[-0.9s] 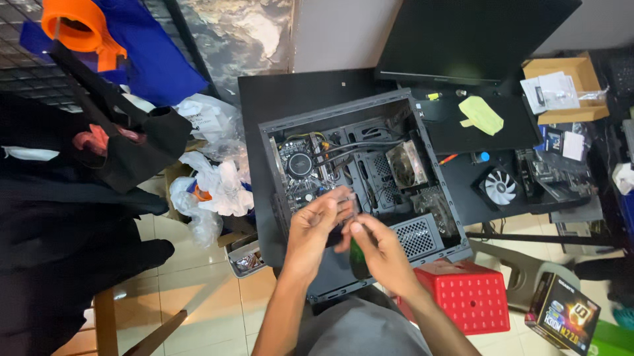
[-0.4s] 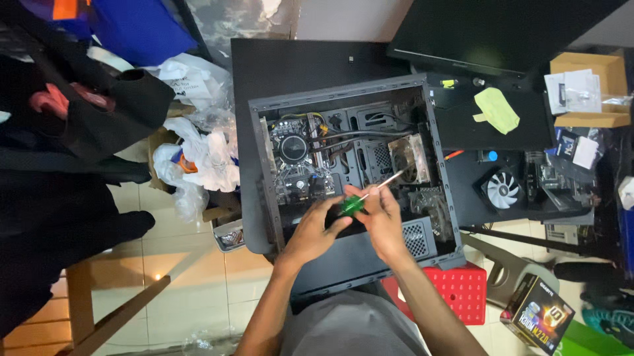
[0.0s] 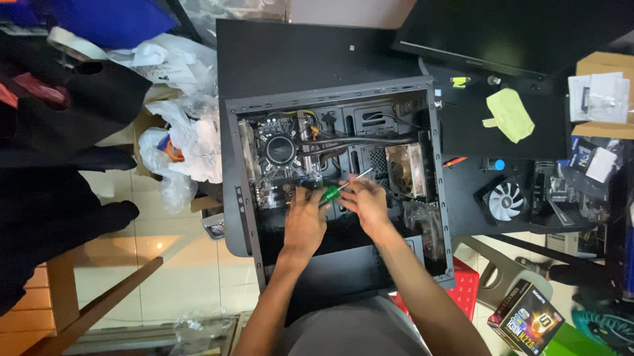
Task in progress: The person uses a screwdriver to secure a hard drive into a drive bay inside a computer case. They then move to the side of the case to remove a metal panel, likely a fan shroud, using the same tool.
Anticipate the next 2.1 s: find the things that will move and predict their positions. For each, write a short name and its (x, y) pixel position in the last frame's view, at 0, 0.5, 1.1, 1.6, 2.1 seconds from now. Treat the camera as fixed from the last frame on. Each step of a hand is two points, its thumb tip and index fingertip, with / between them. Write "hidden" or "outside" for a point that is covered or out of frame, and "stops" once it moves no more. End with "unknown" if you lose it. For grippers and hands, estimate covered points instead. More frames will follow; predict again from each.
green-handled screwdriver: (342, 187) (347, 170) (349, 174) (349, 171) (322, 189)
left hand: (326, 207)/(324, 191) (334, 191)/(332, 172) (331, 190)/(331, 173) (324, 187)/(332, 169) (311, 211)/(306, 194)
right hand: (350, 181)/(346, 177) (361, 163)/(354, 163) (363, 166)/(359, 166) (364, 161)/(357, 161) (398, 212)/(400, 203)

